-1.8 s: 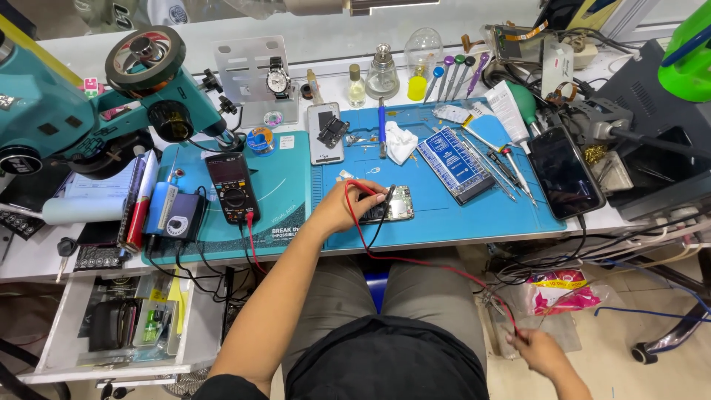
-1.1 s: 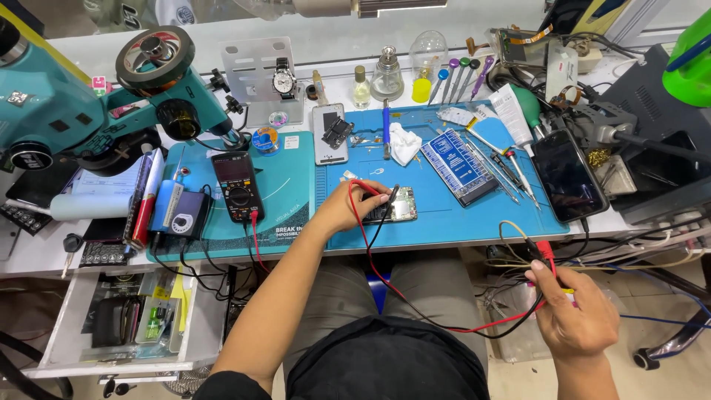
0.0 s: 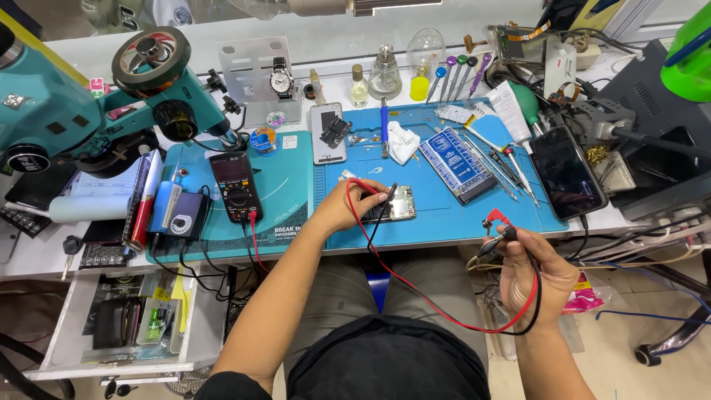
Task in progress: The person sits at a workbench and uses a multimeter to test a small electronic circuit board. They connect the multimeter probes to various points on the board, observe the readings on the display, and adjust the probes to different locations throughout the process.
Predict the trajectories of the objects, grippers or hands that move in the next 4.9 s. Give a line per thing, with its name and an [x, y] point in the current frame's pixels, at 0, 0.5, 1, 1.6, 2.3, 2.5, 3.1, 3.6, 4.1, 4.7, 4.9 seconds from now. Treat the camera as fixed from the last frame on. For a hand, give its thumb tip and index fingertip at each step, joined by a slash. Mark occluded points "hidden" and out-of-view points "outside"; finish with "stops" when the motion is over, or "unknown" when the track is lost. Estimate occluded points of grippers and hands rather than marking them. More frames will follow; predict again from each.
beige cable: [478, 262] [477, 262] [475, 263] [483, 262] [479, 263] [479, 263] [501, 272] [491, 295] [521, 290] [596, 321] [639, 329]
right hand: [511, 247]/[521, 236] [513, 246]/[522, 234] [511, 244]/[521, 233] [524, 247]/[533, 235] [518, 249]/[527, 238] [518, 250]/[526, 239] [435, 291]/[414, 271] [529, 296]/[536, 308] [553, 273]/[535, 269] [648, 330]/[614, 309] [690, 343]/[672, 307]

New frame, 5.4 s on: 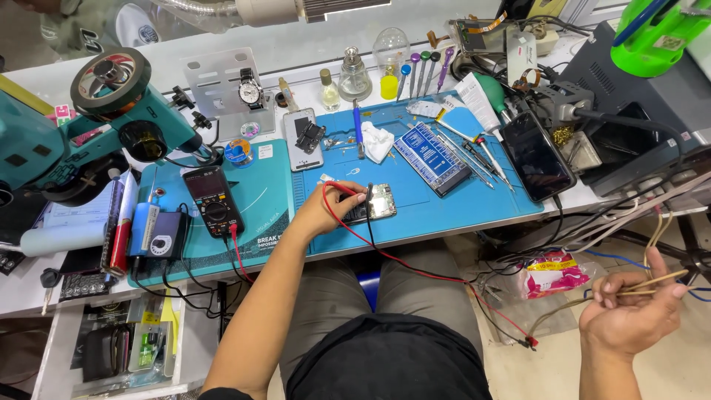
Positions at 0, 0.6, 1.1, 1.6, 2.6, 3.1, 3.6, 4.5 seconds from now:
beige cable: [644, 286] [657, 281] [701, 276] [685, 242] [679, 232] [698, 196] [706, 200] [709, 206]
right hand: [682, 288]/[648, 249] [687, 285]/[659, 245] [675, 267]/[645, 245] [623, 240]/[602, 241] [620, 238]/[601, 234] [639, 210]/[619, 205] [635, 210]/[615, 213] [636, 217]/[627, 243]

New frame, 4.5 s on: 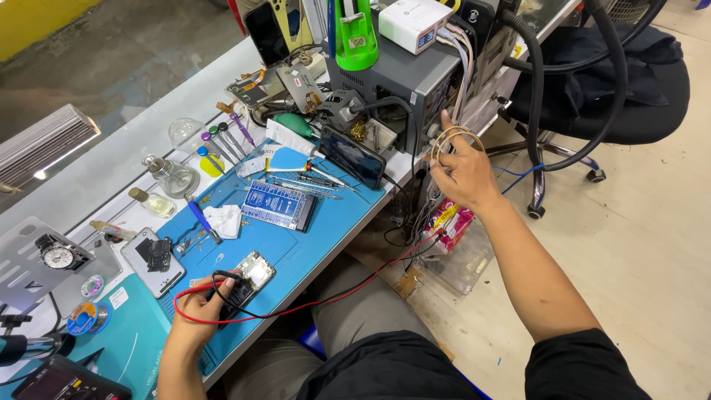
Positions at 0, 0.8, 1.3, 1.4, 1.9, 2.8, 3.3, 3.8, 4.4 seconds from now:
red and black test leads: [260, 318] [267, 318] [273, 308] stops
beige cable: [455, 133] [462, 185] [445, 180] stops
right hand: [434, 161]/[445, 182] [428, 187]/[424, 188] [394, 243]/[406, 249] [387, 246]/[399, 244] [327, 251]/[326, 251] [233, 276]/[228, 270] [235, 270]/[228, 267] [238, 266]/[223, 265] [241, 266]/[226, 269]

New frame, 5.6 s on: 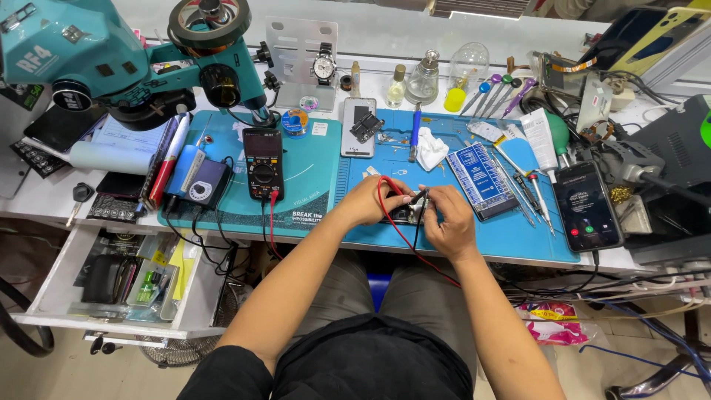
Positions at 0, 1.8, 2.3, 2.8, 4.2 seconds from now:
right hand: [432, 200]/[418, 192] [619, 378]/outside unknown

